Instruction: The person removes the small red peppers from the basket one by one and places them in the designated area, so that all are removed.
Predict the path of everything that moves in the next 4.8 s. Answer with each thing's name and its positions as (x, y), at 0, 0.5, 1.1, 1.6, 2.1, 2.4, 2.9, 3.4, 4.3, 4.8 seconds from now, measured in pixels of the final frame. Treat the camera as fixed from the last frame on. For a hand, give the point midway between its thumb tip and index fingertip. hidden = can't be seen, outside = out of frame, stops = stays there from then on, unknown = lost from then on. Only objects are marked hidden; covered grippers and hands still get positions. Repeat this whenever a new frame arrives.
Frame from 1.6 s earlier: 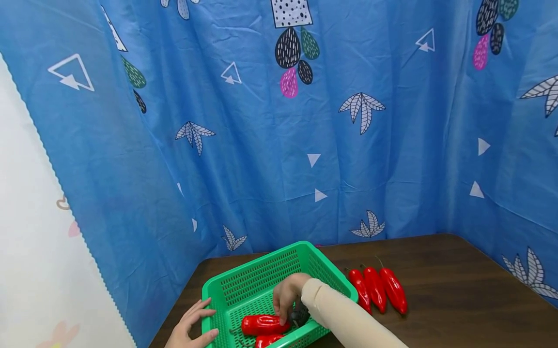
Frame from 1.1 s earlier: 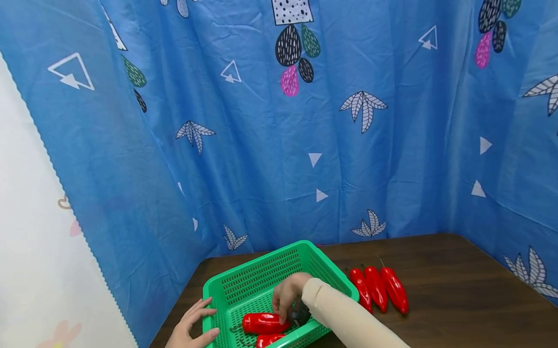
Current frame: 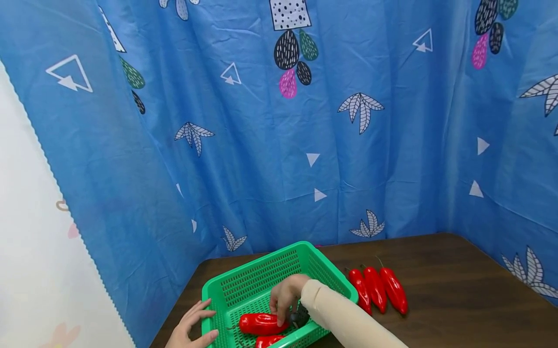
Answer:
red pepper: (262, 324) (258, 321) (255, 307) (258, 298) (260, 285) (264, 277) (273, 272) (289, 275) (320, 287) (350, 296)
right hand: (278, 326) (270, 322) (266, 312) (269, 306) (270, 295) (272, 289) (281, 285) (296, 289) (328, 302) (361, 312)

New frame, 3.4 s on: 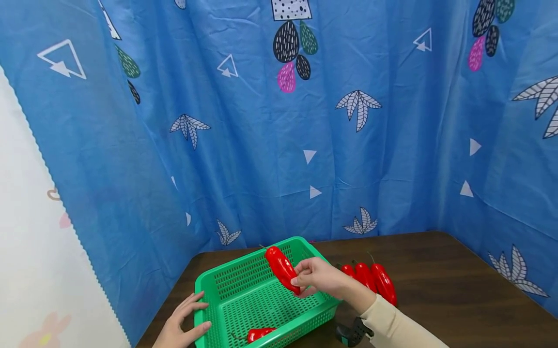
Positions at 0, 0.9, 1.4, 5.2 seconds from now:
red pepper: (283, 270) (317, 282) (349, 297) (376, 336)
right hand: (290, 283) (321, 297) (353, 307) (383, 327)

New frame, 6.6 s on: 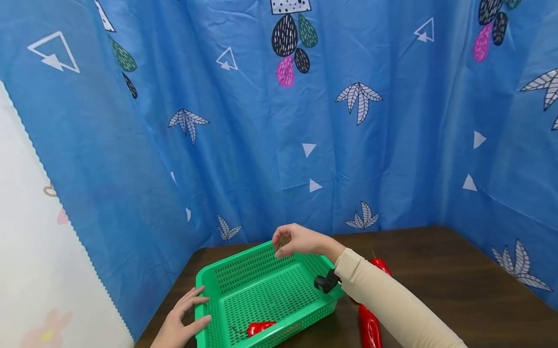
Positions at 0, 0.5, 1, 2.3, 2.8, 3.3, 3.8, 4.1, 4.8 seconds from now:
right hand: (273, 254) (249, 271) (247, 297) (261, 327) (260, 330) stops

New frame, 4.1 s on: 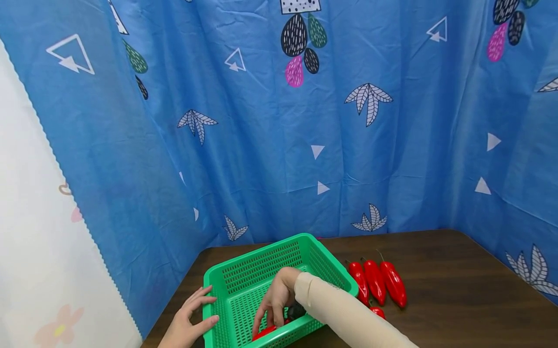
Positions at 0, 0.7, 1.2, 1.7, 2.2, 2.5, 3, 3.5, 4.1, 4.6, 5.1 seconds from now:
red pepper: (269, 331) (268, 329) (266, 326) (265, 312) (269, 303) (271, 296) (280, 289) (284, 286) (306, 289) (331, 288) (360, 290)
right hand: (266, 334) (263, 335) (257, 329) (254, 314) (257, 304) (259, 295) (267, 286) (273, 280) (298, 277) (327, 273) (358, 275)

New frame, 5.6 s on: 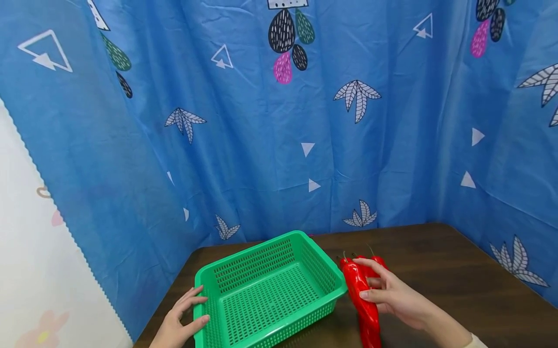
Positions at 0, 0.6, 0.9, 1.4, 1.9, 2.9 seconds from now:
red pepper: (360, 292) (380, 304) (383, 309) (391, 319) (389, 325) hidden
right hand: (359, 278) (377, 287) (380, 292) (387, 305) (385, 313) unknown

